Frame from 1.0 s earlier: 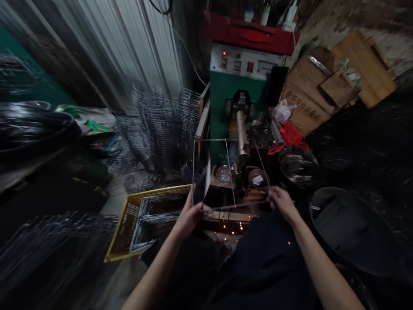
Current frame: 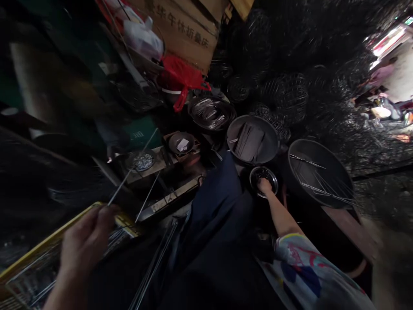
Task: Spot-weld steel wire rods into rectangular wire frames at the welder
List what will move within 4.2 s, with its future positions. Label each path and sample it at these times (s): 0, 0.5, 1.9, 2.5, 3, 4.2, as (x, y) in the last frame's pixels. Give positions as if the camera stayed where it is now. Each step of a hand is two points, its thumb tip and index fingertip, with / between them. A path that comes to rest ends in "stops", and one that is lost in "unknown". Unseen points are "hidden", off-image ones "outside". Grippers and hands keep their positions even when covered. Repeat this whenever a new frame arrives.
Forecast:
rectangular wire frame: (149, 207) (150, 193) (114, 189) (101, 179) (95, 173) (104, 166)
small metal pin: hidden hidden (127, 186) (109, 181) (102, 173) (120, 167)
right hand: (259, 185)/(259, 185) (264, 180)/(265, 182) (126, 185)/(137, 190) (106, 179)/(120, 182) (100, 171)/(116, 174) (119, 172)/(132, 178)

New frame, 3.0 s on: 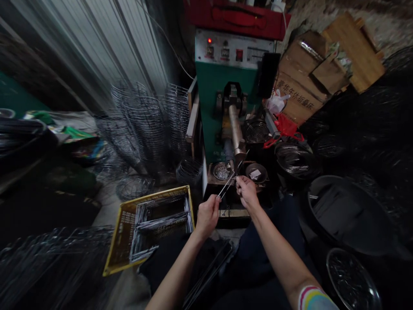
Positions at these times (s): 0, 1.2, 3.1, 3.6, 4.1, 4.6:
rectangular wire frame: hidden hidden hidden hidden (244, 266) (221, 247)
left hand: (219, 198)/(221, 204) (223, 188)/(224, 194) unknown
right hand: (237, 177)/(238, 183) (243, 183)/(242, 189) (315, 209)/(319, 211) (315, 209)/(319, 211) (332, 214)/(329, 211) (319, 233)/(316, 216)

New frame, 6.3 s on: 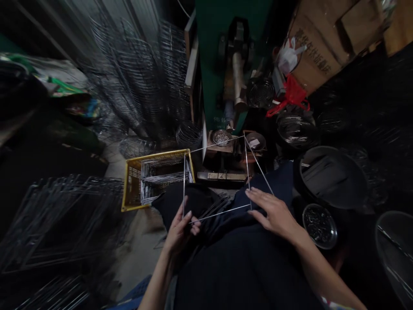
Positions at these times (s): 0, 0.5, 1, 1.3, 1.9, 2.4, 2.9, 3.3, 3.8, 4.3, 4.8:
rectangular wire frame: (226, 177) (234, 176) (238, 178) (238, 176) (238, 176) (237, 174) (239, 172) (240, 170) (235, 139) (228, 107) (221, 105)
straight steel wire rod: (248, 171) (242, 175) (234, 173) (234, 172) (240, 174) (237, 172) (239, 170) (239, 170) (236, 141) (228, 106) (221, 101)
left hand: (194, 212)/(186, 198) (199, 207)/(189, 192) (203, 206)/(195, 191) (201, 207)/(193, 192) (203, 210)/(194, 193) (199, 209)/(190, 192) (203, 209)/(193, 192) (203, 206)/(193, 189) (206, 170)/(197, 154) (203, 127)/(194, 118) (200, 126)/(189, 118)
right hand: (252, 209)/(245, 191) (247, 212)/(240, 195) (238, 210)/(231, 193) (240, 217)/(234, 197) (244, 211)/(237, 193) (245, 217)/(237, 199) (247, 215)/(238, 198) (248, 213)/(238, 195) (241, 175)/(236, 160) (237, 133)/(237, 118) (236, 129)/(236, 118)

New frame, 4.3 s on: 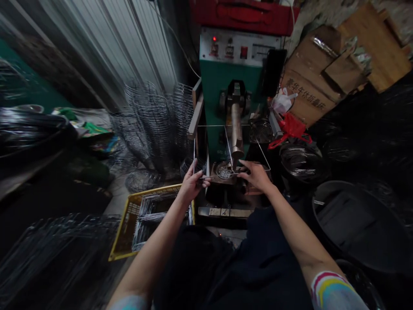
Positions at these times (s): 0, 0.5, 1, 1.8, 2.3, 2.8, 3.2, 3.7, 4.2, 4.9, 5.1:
rectangular wire frame: (229, 151) (222, 150) (222, 151) (223, 241) (230, 226) (238, 211) (243, 200) (237, 187) (231, 178) (228, 173) (228, 173)
straight steel wire rod: (229, 150) (222, 146) (223, 147) (223, 233) hidden hidden hidden hidden hidden hidden hidden
small metal pin: hidden hidden hidden hidden hidden hidden (305, 223) (237, 190) (231, 183) (231, 176) (231, 176)
left hand: (204, 172)/(197, 161) (200, 173)/(191, 162) (203, 175)/(193, 166) (160, 191)/(179, 191) unknown
right hand: (239, 175)/(238, 160) (237, 171)/(237, 160) (249, 158)/(253, 149) (284, 266)/(277, 261) (355, 282)/(354, 281) (369, 296)/(363, 292) (314, 225)/(311, 224) (240, 188)/(240, 194) (233, 182)/(234, 186) (233, 177)/(236, 182) (233, 176)/(235, 181)

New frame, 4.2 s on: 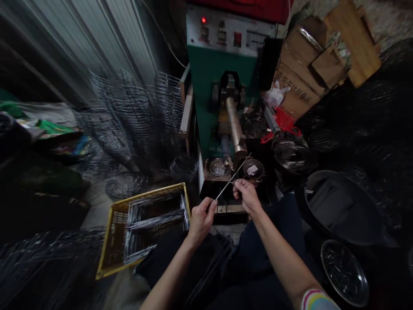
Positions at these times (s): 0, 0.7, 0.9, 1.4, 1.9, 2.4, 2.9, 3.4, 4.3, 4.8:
rectangular wire frame: (232, 177) (230, 173) (229, 172) (232, 171) (231, 173) (220, 195) (120, 220) (146, 228) hidden hidden
small metal pin: (232, 183) (233, 176) (232, 176) (234, 176) (237, 170) hidden hidden hidden hidden hidden
left hand: (216, 202)/(216, 209) (217, 196)/(216, 204) (217, 195)/(216, 203) (219, 194)/(217, 202) (222, 186)/(221, 194) (215, 202)/(213, 207) (106, 242)/(118, 242) (136, 238)/(135, 240) (182, 271)/(171, 280) (196, 219)/(195, 221)
right hand: (235, 182)/(236, 186) (235, 176)/(237, 181) (235, 176)/(237, 180) (237, 175)/(239, 181) (238, 170)/(240, 173) (234, 224)/(236, 227) (232, 250)/(234, 251) (234, 248)/(234, 250) (327, 221)/(327, 220) (323, 210)/(324, 213)

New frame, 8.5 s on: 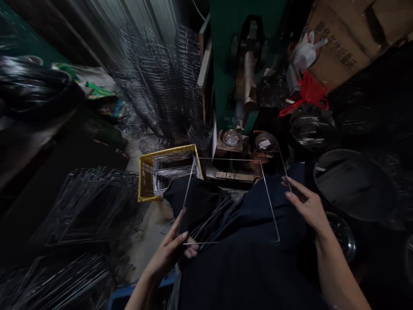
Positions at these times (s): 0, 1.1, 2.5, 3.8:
rectangular wire frame: (229, 200) (238, 183) (247, 180) (247, 175)
straight steel wire rod: (284, 166) (279, 171) (246, 176) (247, 172)
left hand: (188, 235)/(181, 216) (205, 212)/(198, 195) (212, 213)/(201, 195) (211, 207)/(201, 190)
right hand: (288, 194)/(287, 178) (275, 199)/(277, 183) (249, 224)/(244, 201) (252, 216)/(246, 196)

